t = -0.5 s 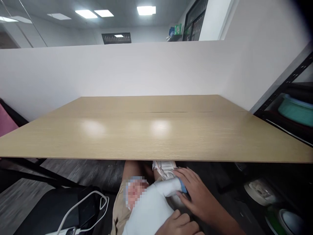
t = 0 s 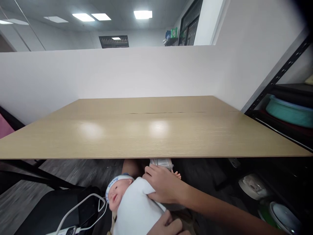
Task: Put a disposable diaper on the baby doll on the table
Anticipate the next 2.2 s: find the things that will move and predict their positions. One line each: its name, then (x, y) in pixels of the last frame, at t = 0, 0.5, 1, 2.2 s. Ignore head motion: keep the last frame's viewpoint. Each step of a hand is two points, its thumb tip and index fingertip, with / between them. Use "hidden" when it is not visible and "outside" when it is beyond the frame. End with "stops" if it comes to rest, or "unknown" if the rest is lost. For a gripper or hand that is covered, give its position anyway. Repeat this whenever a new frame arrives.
baby doll in white outfit: (137, 212) (156, 206) (165, 167) (157, 125)
right hand: (148, 193)/(147, 183) (188, 184)/(181, 168) (188, 150)/(185, 145) (173, 121)/(175, 121)

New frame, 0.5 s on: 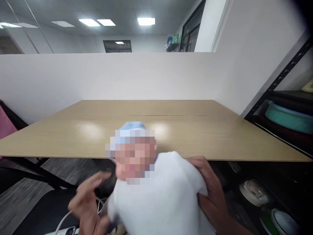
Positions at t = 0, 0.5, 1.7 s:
baby doll in white outfit: (159, 202) (167, 168) (158, 127)
left hand: (110, 209)/(106, 174) (143, 158)/(143, 148) (142, 123)/(138, 121)
right hand: (189, 182)/(183, 168) (190, 152)/(187, 147) (174, 124)/(176, 124)

